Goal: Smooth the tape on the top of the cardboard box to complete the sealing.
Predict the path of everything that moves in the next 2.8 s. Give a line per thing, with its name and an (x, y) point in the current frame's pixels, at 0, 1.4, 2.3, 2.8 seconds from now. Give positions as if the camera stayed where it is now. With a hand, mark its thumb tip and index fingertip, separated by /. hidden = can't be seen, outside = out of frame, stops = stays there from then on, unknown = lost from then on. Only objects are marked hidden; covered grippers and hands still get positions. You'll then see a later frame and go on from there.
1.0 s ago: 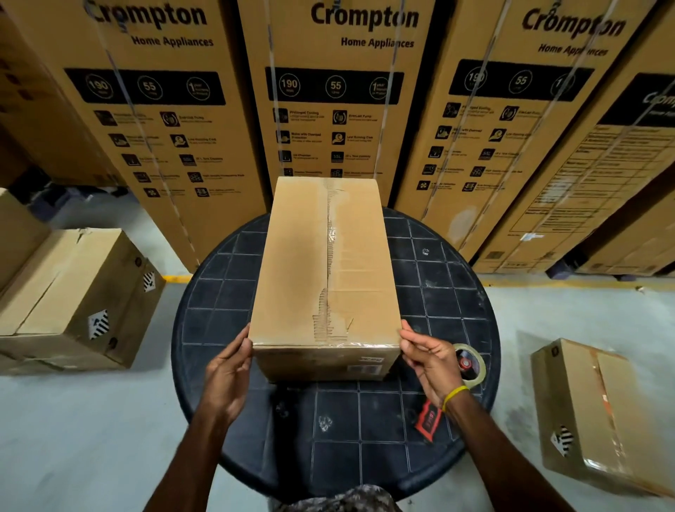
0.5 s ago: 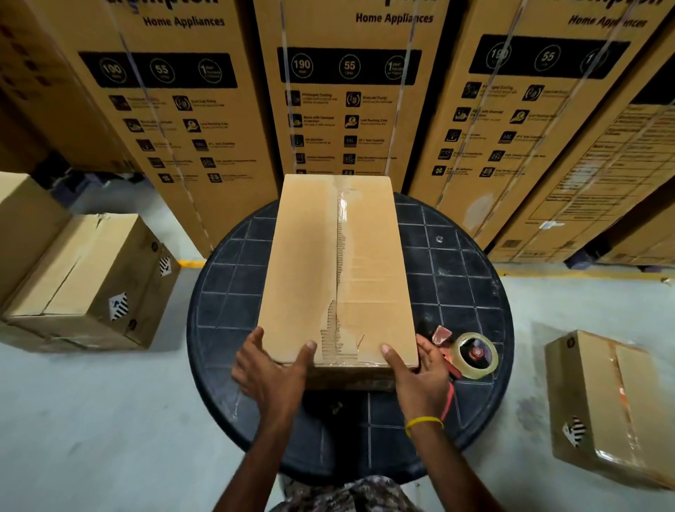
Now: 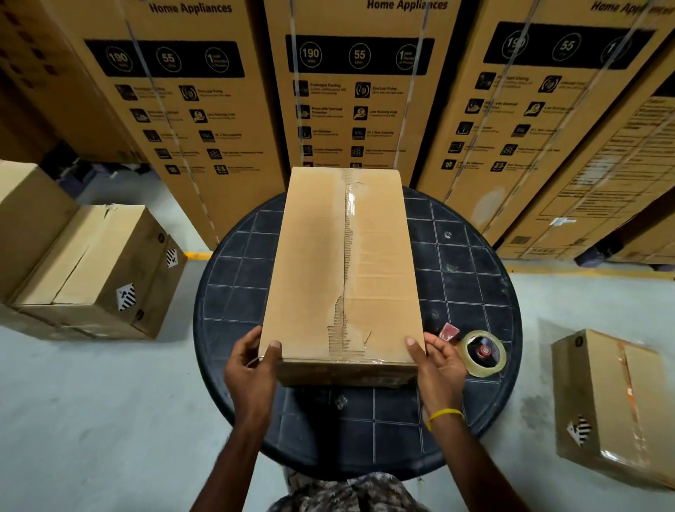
taped brown cardboard box: (344, 268) (340, 261) (344, 285) (340, 306)
left hand: (277, 347)/(262, 328) (288, 307)/(275, 301) (298, 321)/(275, 333) (300, 319)/(288, 327)
right hand: (408, 343)/(421, 334) (313, 263)/(334, 239) (378, 319)/(396, 320) (376, 315)/(385, 325)

